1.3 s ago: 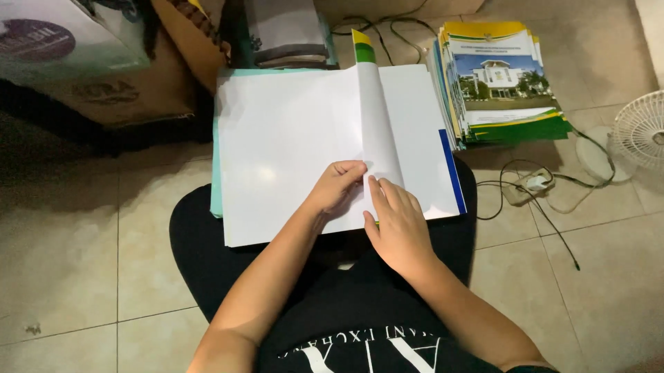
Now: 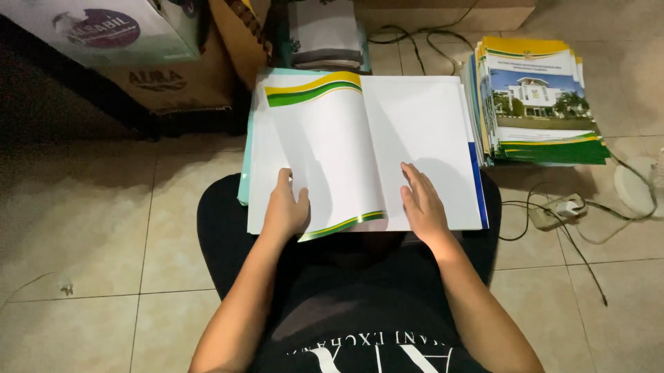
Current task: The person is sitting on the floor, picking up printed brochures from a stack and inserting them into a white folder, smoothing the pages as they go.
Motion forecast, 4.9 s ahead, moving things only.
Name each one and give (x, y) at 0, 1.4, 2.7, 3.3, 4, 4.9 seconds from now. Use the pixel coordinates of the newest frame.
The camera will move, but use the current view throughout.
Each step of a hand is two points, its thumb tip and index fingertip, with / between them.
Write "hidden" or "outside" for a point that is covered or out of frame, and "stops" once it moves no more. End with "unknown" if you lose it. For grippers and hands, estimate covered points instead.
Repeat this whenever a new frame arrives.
white folder with yellow-green bands and building photo: (327, 155) (315, 165) (312, 165) (320, 169) stops
left hand: (303, 190)/(292, 175) (362, 121)/(358, 100) (351, 118)/(350, 95) (348, 118)/(345, 96) stops
right hand: (403, 185)/(404, 164) (381, 176)/(371, 153) (392, 194)/(383, 170) (359, 112)/(351, 87) (363, 158)/(365, 130) (362, 142)/(364, 116)

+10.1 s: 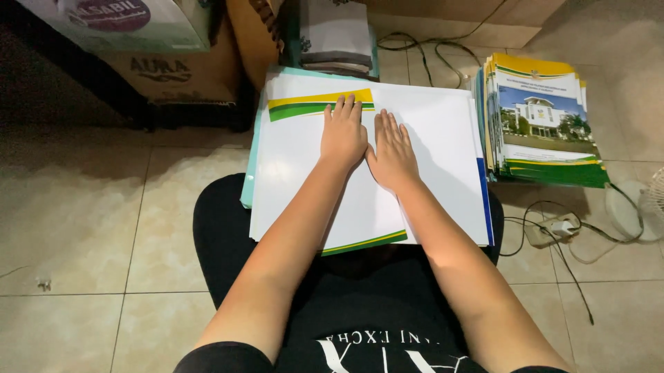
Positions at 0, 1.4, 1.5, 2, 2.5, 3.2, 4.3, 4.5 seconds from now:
right hand: (369, 145)/(379, 118) (368, 145)/(378, 118) (368, 145)/(377, 118) (367, 145)/(377, 119) (368, 147)/(377, 118) (368, 146)/(374, 118) (372, 146)/(378, 124) (376, 159)/(382, 136)

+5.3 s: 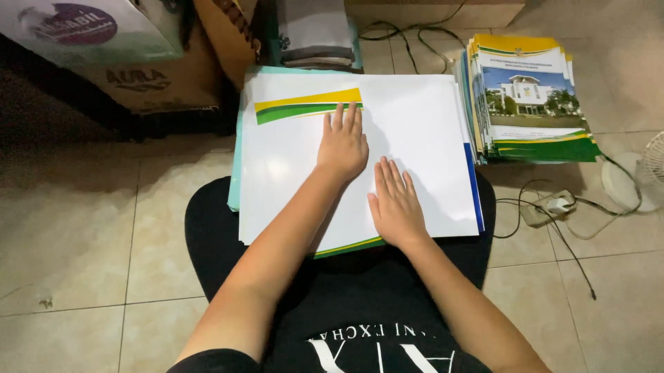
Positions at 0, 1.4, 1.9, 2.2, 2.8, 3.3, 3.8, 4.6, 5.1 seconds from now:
white folder with yellow-green bands and building photo: (314, 171) (317, 168) (315, 173) (317, 171) (319, 166) (341, 161) (372, 154) (566, 79) (536, 92)
white folder with yellow-green bands: (421, 148) (421, 148) (421, 148) (421, 148) (421, 148) (421, 148) (421, 148) (421, 148) (366, 150)
left hand: (360, 135)/(357, 112) (345, 129)/(345, 104) (344, 130)/(343, 107) (363, 116)/(355, 94) (373, 170)/(377, 147) (361, 170)/(377, 154) (373, 189)/(374, 199) (415, 229)/(425, 188) (409, 222)/(398, 204)
right hand: (371, 195)/(378, 166) (374, 193)/(379, 165) (356, 116)/(361, 93) (369, 155)/(373, 132) (374, 212)/(388, 185) (401, 181)/(400, 185) (406, 226)/(414, 224) (557, 137)/(567, 133) (527, 158)/(505, 156)

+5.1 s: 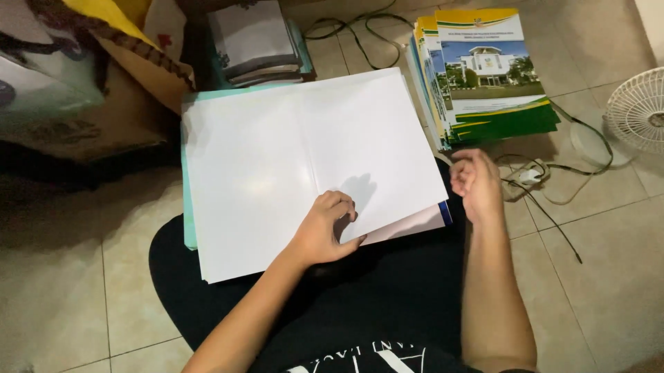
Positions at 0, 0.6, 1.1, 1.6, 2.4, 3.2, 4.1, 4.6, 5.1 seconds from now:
white folder with yellow-green bands: (311, 171) (327, 169) (273, 188) (261, 190) (271, 191) (264, 190) (269, 189) stops
left hand: (363, 242)/(349, 225) (256, 215)/(271, 223) (230, 212)/(211, 202) (312, 157)/(309, 133) (304, 155)/(298, 128) (300, 156)/(295, 125) (303, 155)/(298, 124) (301, 155)/(297, 126) (305, 159)/(298, 126)
right hand: (477, 153)/(456, 154) (450, 150)/(434, 129) (325, 213)/(327, 185) (325, 209)/(332, 180) (322, 165)/(321, 140) (324, 194)/(323, 167) (327, 188)/(330, 160) (317, 164)/(319, 136) (319, 162)/(320, 135)

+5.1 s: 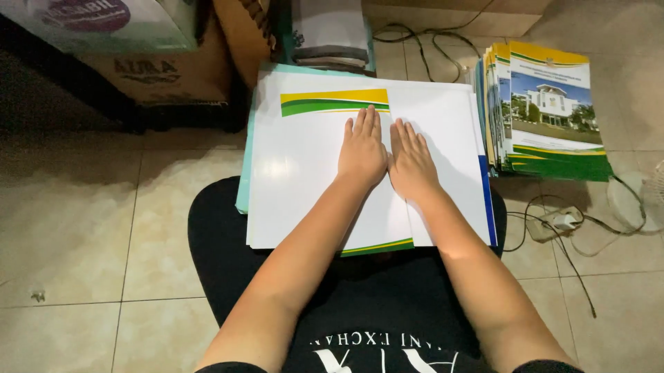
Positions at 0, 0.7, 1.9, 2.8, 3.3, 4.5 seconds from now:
left hand: (378, 146)/(376, 114) (375, 142)/(375, 113) (391, 128)/(389, 106) (371, 131)/(369, 105) (370, 127)/(366, 105) (366, 128)/(366, 101)
right hand: (389, 152)/(393, 127) (396, 202)/(397, 174) (395, 221)/(403, 192) (392, 209)/(402, 180) (370, 106)/(383, 86) (375, 116)/(387, 93)

